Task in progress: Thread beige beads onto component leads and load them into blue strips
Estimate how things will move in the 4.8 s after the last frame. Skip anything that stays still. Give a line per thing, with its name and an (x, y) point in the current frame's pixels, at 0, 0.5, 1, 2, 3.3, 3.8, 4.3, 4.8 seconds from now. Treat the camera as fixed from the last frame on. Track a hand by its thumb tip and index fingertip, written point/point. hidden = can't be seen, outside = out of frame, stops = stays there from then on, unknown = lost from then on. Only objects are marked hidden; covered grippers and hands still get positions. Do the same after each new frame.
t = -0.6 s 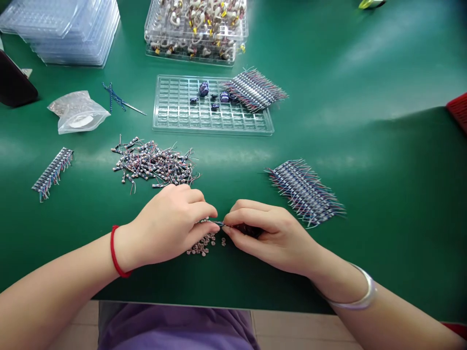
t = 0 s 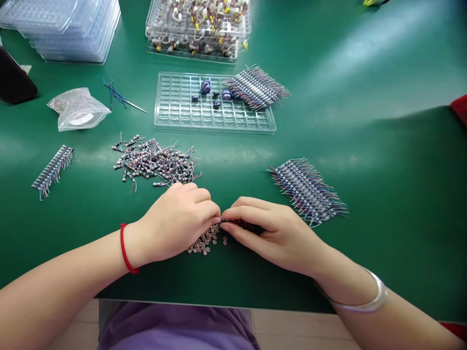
blue strip loaded with wired components: (244, 226) (247, 225) (248, 219) (245, 224) (244, 228) (243, 227) (239, 235) (238, 239)
left hand: (219, 218)/(211, 222) (213, 222)/(209, 222) (214, 236)/(207, 235) (197, 195)/(195, 201) (196, 194)/(194, 201) (196, 195)/(194, 202) (198, 197)/(194, 205) (198, 198)/(196, 205)
right hand: (227, 223)/(221, 228) (229, 220)/(227, 228) (230, 216)/(239, 228) (226, 221)/(235, 234) (226, 221)/(234, 236) (226, 222)/(234, 237) (225, 227)/(225, 240) (222, 231)/(219, 241)

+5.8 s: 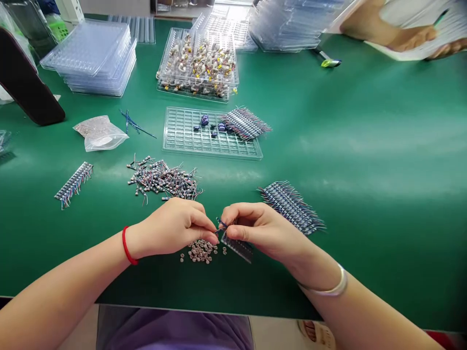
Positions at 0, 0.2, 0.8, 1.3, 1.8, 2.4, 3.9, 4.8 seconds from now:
blue strip loaded with wired components: (236, 243) (238, 237) (243, 224) (249, 241) (250, 242) (249, 253) (242, 246) (251, 254)
left hand: (214, 238)/(215, 240) (200, 218)/(203, 220) (217, 226)/(213, 223) (209, 223)/(206, 223) (209, 219)/(206, 222) (209, 218)/(205, 222) (227, 231)/(225, 240) (206, 224)/(202, 227)
right hand: (223, 233)/(223, 232) (223, 227)/(223, 225) (228, 223)/(230, 229) (233, 242)/(241, 251) (233, 242)/(242, 251) (238, 247)/(237, 257) (232, 241)/(232, 243) (237, 248)/(239, 259)

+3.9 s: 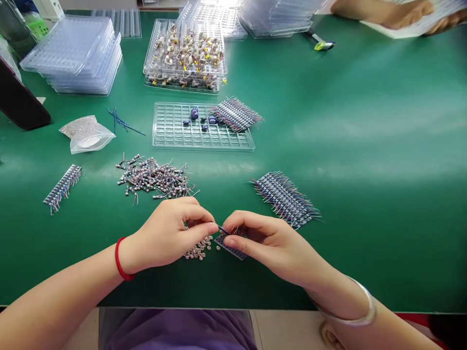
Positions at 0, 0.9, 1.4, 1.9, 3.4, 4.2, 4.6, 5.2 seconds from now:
blue strip loaded with wired components: (232, 242) (243, 249) (243, 247) (243, 248) (239, 251) (220, 226) (220, 227) (227, 225)
left hand: (216, 228)/(215, 236) (196, 222)/(193, 225) (197, 221)/(194, 225) (197, 221)/(194, 225) (201, 228)/(198, 229) (196, 209)/(195, 195) (205, 223)/(205, 225) (196, 229)/(196, 232)
right hand: (221, 237)/(223, 239) (229, 244)/(231, 255) (228, 244)/(229, 253) (228, 242)/(228, 254) (226, 246)/(220, 255) (211, 224)/(216, 223) (212, 227)/(213, 228) (214, 224)/(215, 230)

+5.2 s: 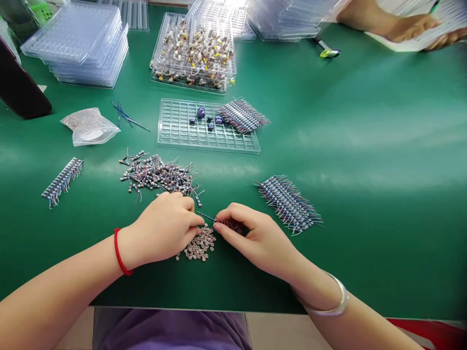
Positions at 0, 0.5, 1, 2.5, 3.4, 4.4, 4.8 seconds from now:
blue strip loaded with wired components: (231, 226) (236, 227) (235, 229) (234, 240) (224, 236) (232, 209) (238, 208)
left hand: (199, 229)/(199, 231) (201, 231)/(199, 237) (197, 228)/(196, 235) (187, 224)/(184, 237) (213, 242)/(212, 244) (204, 226)/(205, 229) (206, 224)/(206, 226)
right hand: (218, 224)/(218, 230) (221, 225)/(224, 234) (219, 227)/(220, 235) (223, 233)/(217, 238) (217, 236)/(220, 234) (225, 206)/(223, 204) (228, 205)/(227, 207)

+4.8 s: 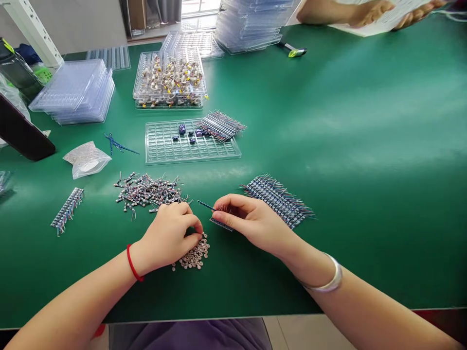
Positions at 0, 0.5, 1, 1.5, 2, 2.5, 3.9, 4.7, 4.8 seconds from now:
blue strip loaded with wired components: (222, 216) (222, 219) (223, 213) (222, 217) (228, 221) (223, 228) (221, 231) (218, 235) (217, 234)
left hand: (199, 235)/(200, 236) (207, 231)/(201, 231) (205, 235)/(206, 234) (205, 229)/(204, 233) (198, 233)/(204, 232) (196, 243)/(194, 238) (190, 240)/(186, 255) stops
right hand: (211, 215)/(214, 216) (207, 223)/(209, 223) (215, 213)/(217, 216) (215, 217)/(215, 221) (215, 222)/(219, 229) (212, 226)/(215, 234) (212, 227)/(219, 239) (210, 230)/(215, 243) (209, 230)/(215, 241)

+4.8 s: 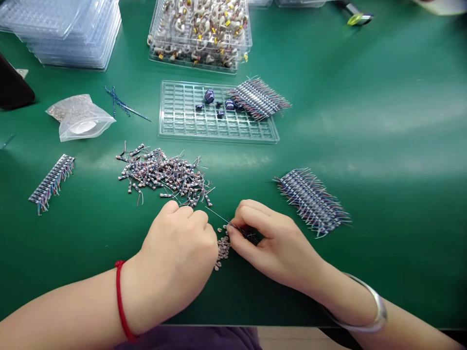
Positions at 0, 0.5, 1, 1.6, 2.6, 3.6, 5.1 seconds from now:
blue strip loaded with wired components: (246, 231) (248, 236) (244, 239) (264, 223) (255, 210) (256, 221) (247, 229)
left hand: (209, 234)/(200, 252) (211, 229)/(199, 243) (228, 242)/(226, 250) (210, 217)/(212, 210) (222, 225)/(214, 228) (217, 232)/(218, 228) (221, 243)/(213, 240)
right hand: (234, 225)/(243, 240) (233, 228)/(243, 243) (243, 238)/(243, 239) (259, 219)/(255, 217) (249, 206)/(249, 216) (238, 216)/(244, 227) (231, 222)/(244, 237)

